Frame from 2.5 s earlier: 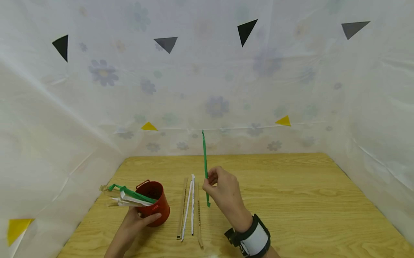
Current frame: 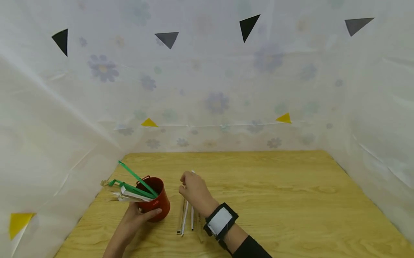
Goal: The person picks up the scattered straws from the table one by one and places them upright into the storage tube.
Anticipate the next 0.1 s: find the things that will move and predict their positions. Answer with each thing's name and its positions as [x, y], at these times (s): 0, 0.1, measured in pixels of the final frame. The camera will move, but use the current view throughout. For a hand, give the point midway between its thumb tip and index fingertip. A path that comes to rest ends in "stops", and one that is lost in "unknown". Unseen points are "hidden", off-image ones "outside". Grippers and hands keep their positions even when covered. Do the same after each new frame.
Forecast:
right hand: [183, 185] [191, 190]

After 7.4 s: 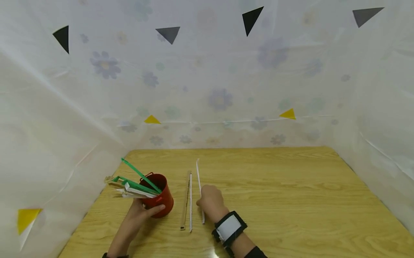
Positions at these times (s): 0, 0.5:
white paper-wrapped straw: [201, 191] [196, 173]
right hand: [203, 203] [202, 186]

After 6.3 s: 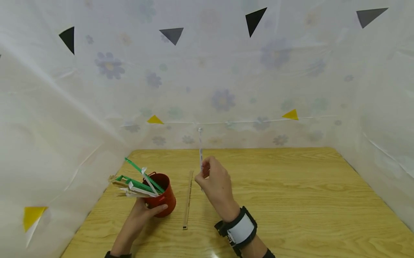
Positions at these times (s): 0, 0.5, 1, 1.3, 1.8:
white paper-wrapped straw: [201, 161] [177, 171] [156, 182] [151, 181] [149, 180]
right hand: [203, 171] [177, 178] [160, 184] stops

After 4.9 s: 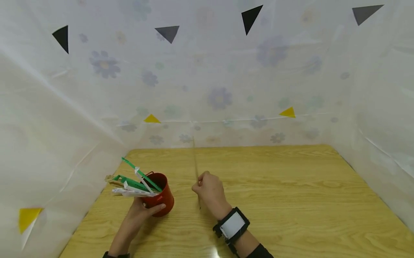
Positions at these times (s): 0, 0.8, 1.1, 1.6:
brown paper-wrapped straw: [197, 173] [191, 163] [181, 164] [167, 162]
right hand: [199, 185] [193, 177] [184, 177] [169, 173]

